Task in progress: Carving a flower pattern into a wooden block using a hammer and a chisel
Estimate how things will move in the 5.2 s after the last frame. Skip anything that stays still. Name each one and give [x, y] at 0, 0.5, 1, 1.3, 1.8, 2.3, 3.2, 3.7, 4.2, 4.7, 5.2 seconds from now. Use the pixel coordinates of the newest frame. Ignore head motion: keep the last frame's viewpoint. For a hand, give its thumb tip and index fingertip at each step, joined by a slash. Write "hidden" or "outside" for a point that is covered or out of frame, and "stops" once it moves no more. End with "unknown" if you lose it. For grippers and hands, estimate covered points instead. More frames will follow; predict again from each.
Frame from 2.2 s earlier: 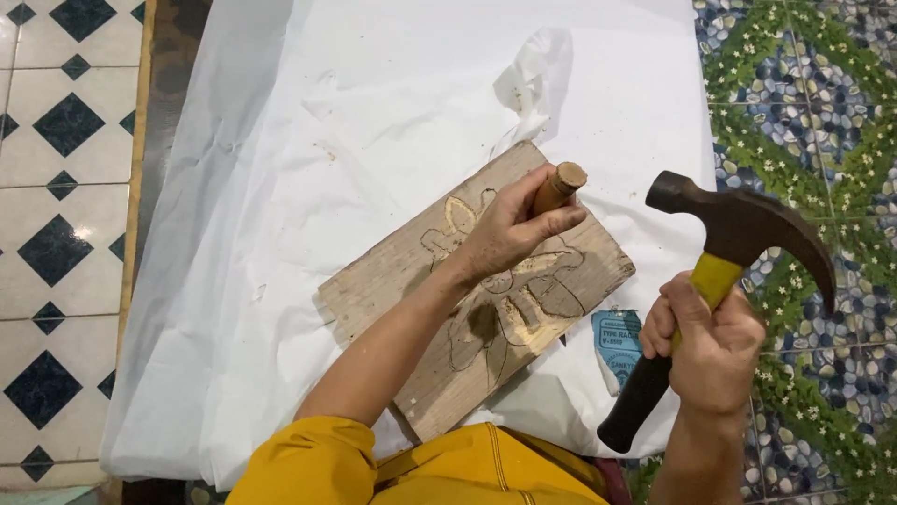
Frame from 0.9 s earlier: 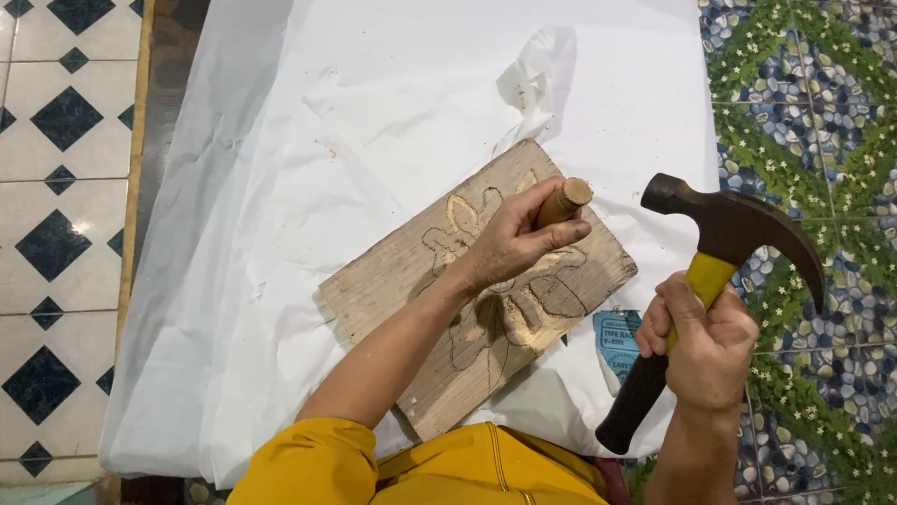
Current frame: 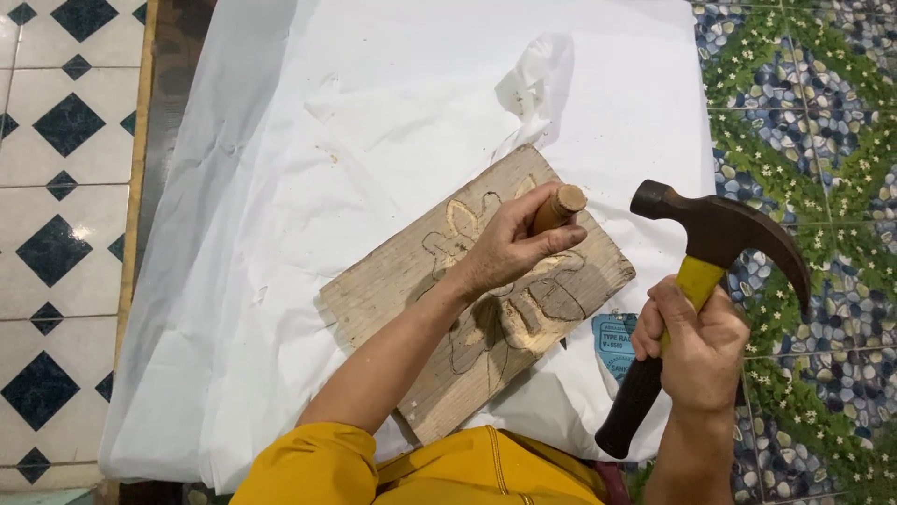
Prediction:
claw hammer with yellow and black handle: [695, 285] [692, 286] [681, 281] [725, 272] [675, 267] [741, 281] [679, 298] [663, 295] [685, 304] [665, 301] [660, 301]
chisel with wooden handle: [551, 216] [548, 219] [551, 229] [550, 225] [559, 218] [540, 184] [456, 241] [453, 248] [465, 195] [493, 209] [474, 209]
left hand: [582, 233]/[580, 225] [579, 236]/[577, 230] [583, 246]/[580, 238] [582, 239]/[569, 240] [591, 237]/[577, 234] [578, 200]/[574, 187] [504, 248]/[495, 250] [491, 259]/[495, 256] [499, 196]/[484, 200] [523, 213]/[519, 211] [507, 205]/[495, 204]
right hand: [659, 285]/[660, 302] [658, 284]/[658, 303] [649, 280]/[647, 297] [679, 267]/[676, 290] [647, 276]/[654, 304] [702, 275]/[697, 300] [650, 297]/[647, 320] [635, 294]/[637, 325] [655, 304]/[649, 324] [639, 304]/[634, 320] [634, 302]/[633, 326]

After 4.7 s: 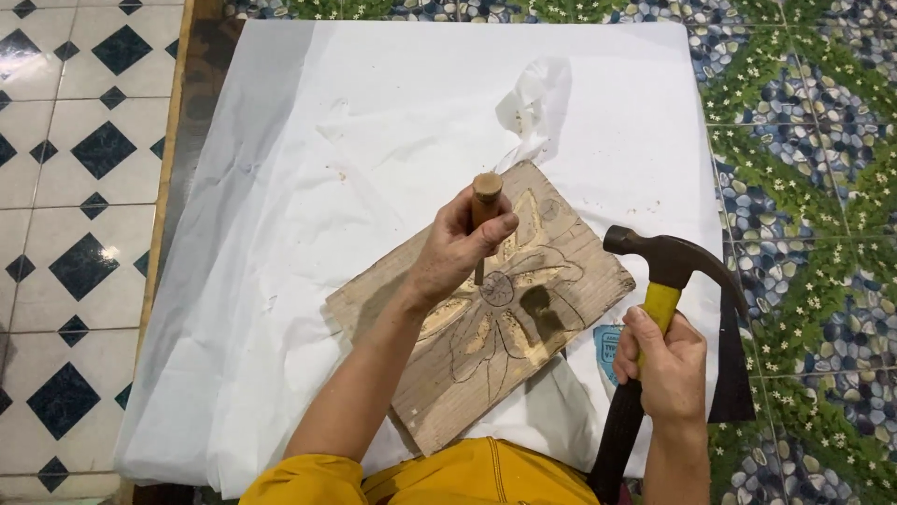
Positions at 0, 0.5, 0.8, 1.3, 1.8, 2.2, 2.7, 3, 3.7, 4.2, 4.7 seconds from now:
claw hammer with yellow and black handle: [659, 307] [653, 307] [649, 308] [649, 308] [647, 307] [649, 308] [649, 309] [650, 310] [649, 309] [674, 271] [709, 262]
chisel with wooden handle: [484, 217] [465, 217] [453, 230] [477, 220] [517, 221] [520, 221] [528, 221] [529, 219] [533, 219] [546, 231] [544, 225]
left hand: [510, 220]/[509, 219] [495, 213]/[485, 213] [474, 216]/[468, 217] [510, 219]/[502, 222] [557, 229]/[541, 227] [563, 231]/[533, 230] [571, 227]/[544, 229] [573, 227]/[546, 227] [576, 226]/[549, 228] [581, 239]/[576, 231] [578, 228]/[573, 230]
right hand: [632, 310]/[629, 327] [628, 309]/[627, 333] [623, 310]/[624, 329] [621, 311]/[623, 336] [620, 311]/[621, 329] [623, 311]/[621, 328] [622, 312]/[621, 331] [624, 313]/[622, 328] [623, 312]/[623, 334] [642, 280]/[639, 299] [667, 258]/[668, 295]

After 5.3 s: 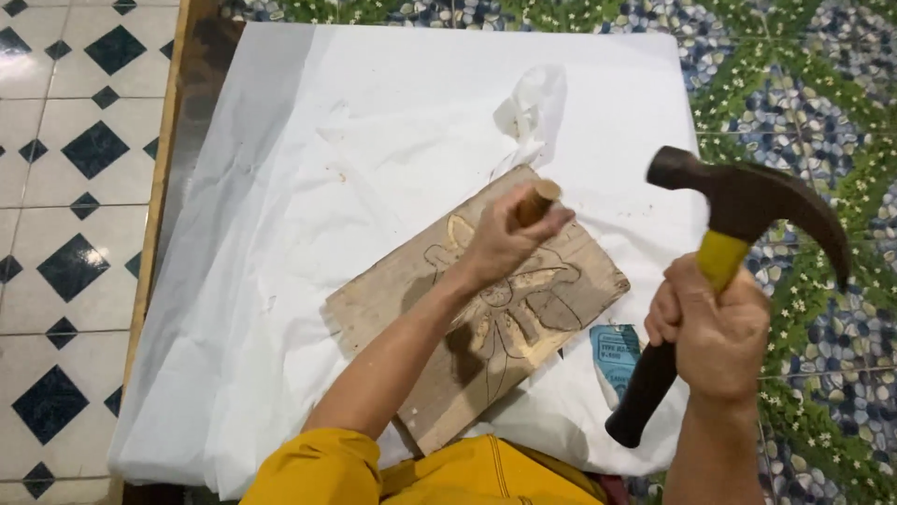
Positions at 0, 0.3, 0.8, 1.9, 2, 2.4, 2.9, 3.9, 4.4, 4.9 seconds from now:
claw hammer with yellow and black handle: [718, 262] [697, 277] [676, 282] [646, 251] [658, 255] [676, 268] [658, 296] [717, 277] [692, 275] [693, 289]
chisel with wooden handle: [528, 212] [501, 202] [509, 211] [534, 220] [531, 220] [525, 220] [512, 205] [546, 231] [545, 228] [525, 217]
left hand: [563, 215]/[559, 214] [542, 201]/[528, 212] [548, 206]/[518, 228] [567, 222]/[561, 234] [565, 222]/[561, 227] [562, 220]/[556, 225] [549, 204]/[531, 224] [578, 232]/[570, 241] [580, 233]/[569, 241] [561, 221]/[550, 227]
right hand: [672, 262]/[673, 294] [664, 277]/[663, 298] [646, 284]/[646, 298] [621, 267]/[612, 281] [633, 262]/[640, 292] [644, 272]/[654, 301] [630, 300]/[627, 316] [669, 272]/[674, 290] [661, 277]/[659, 305] [659, 291]/[659, 307]

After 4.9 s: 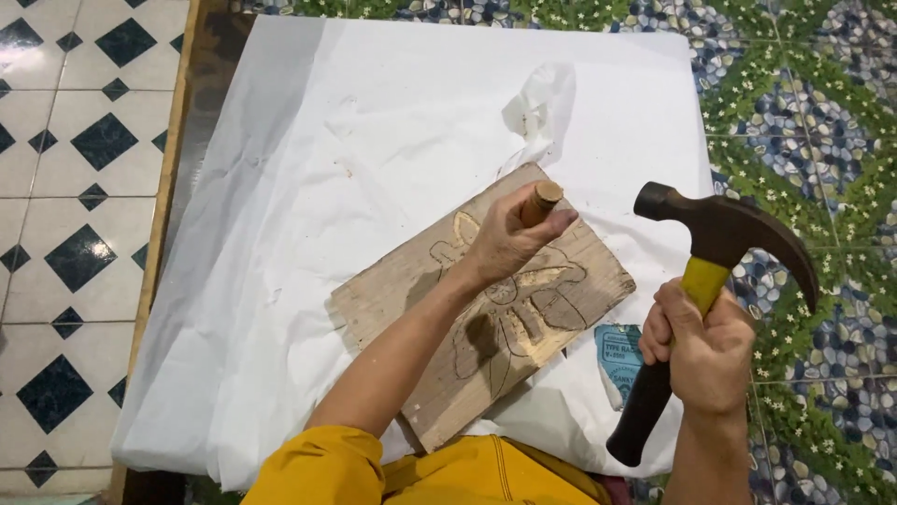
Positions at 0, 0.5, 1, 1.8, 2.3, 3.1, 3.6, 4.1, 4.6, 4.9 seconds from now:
claw hammer with yellow and black handle: [701, 286] [690, 283] [681, 269] [672, 281] [668, 275] [691, 269] [677, 283] [679, 276] [708, 266] [671, 277]
left hand: [569, 216]/[557, 222] [570, 225]/[547, 235] [566, 219]/[567, 222] [553, 212]/[525, 238] [564, 226]/[563, 232] [558, 216]/[559, 228] [556, 212]/[534, 235] [565, 225]/[563, 233] [564, 214]/[556, 228] [561, 210]/[539, 231]
right hand: [666, 288]/[666, 304] [657, 287]/[657, 302] [651, 276]/[654, 305] [645, 287]/[640, 298] [640, 278]/[641, 290] [659, 281]/[655, 312] [647, 286]/[646, 298] [649, 281]/[647, 299] [664, 263]/[667, 289] [643, 282]/[639, 297]

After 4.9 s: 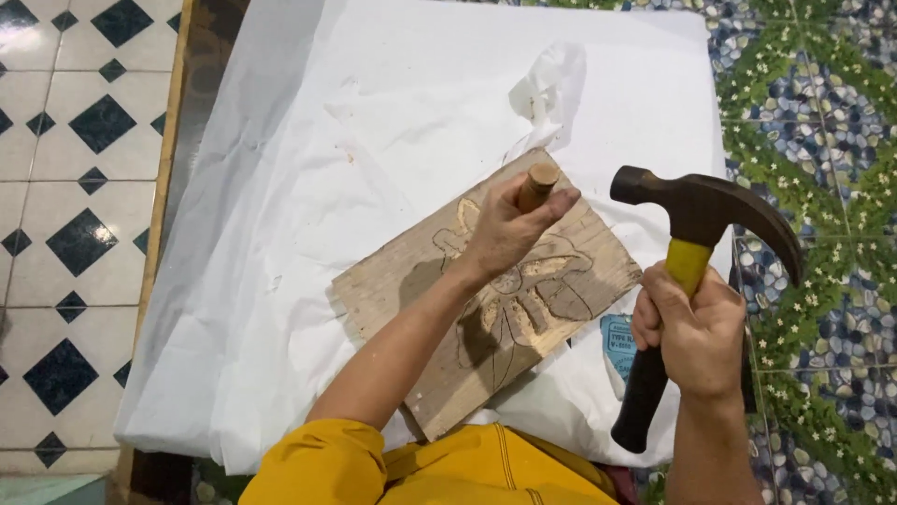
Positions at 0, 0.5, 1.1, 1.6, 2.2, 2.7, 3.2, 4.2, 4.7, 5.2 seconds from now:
claw hammer with yellow and black handle: [684, 268] [675, 268] [683, 262] [680, 278] [665, 277] [667, 277] [691, 287] [669, 293] [673, 272] [630, 247]
chisel with wooden handle: [530, 196] [533, 201] [510, 185] [518, 179] [515, 185] [519, 180] [550, 188] [532, 176] [414, 232] [342, 348]
left hand: [570, 197]/[547, 218] [574, 205]/[563, 221] [553, 185]/[543, 197] [555, 179]/[540, 190] [552, 185]/[542, 193] [566, 178]/[546, 188] [601, 187]/[577, 189] [584, 171]/[557, 188] [461, 239]/[454, 225] [365, 337]/[362, 349]
right hand: [654, 272]/[649, 288] [645, 272]/[642, 283] [647, 264]/[647, 287] [650, 280]/[651, 294] [637, 279]/[636, 289] [640, 277]/[632, 293] [663, 288]/[655, 300] [646, 292]/[637, 307] [645, 272]/[643, 276] [613, 237]/[608, 228]

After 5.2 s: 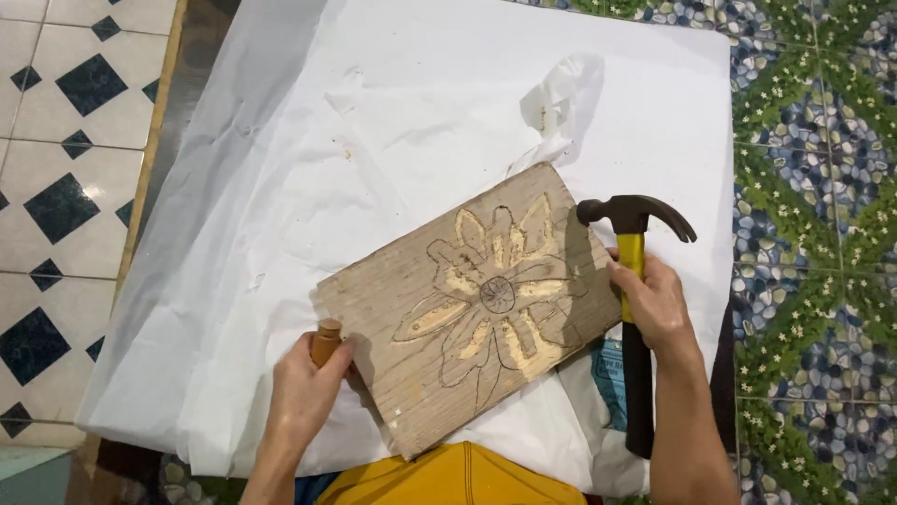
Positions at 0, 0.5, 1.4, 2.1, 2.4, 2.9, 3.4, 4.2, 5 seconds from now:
claw hammer with yellow and black handle: [631, 275] [648, 311] [599, 276] [600, 318] [664, 308] [649, 311] [645, 312] stops
chisel with wooden handle: [324, 353] [301, 363] [314, 136] [469, 113] [487, 191] [478, 215] [489, 214] [501, 212] [504, 213]
wooden block with flower carving: [471, 306] [459, 321] [431, 275] [450, 273] [448, 262] stops
left hand: [349, 345]/[344, 356] [348, 335]/[334, 317] [405, 213]/[389, 158] [508, 135]/[502, 124] [531, 200]/[525, 201] [519, 223]/[495, 235] [531, 226]/[520, 227] [546, 222]/[515, 232] [550, 225]/[518, 232]
right hand: [614, 263]/[609, 252] [626, 305]/[609, 296] [560, 274]/[570, 263] [573, 312]/[568, 305] [639, 299]/[640, 311] [626, 306]/[623, 319] [620, 309]/[621, 320] stops

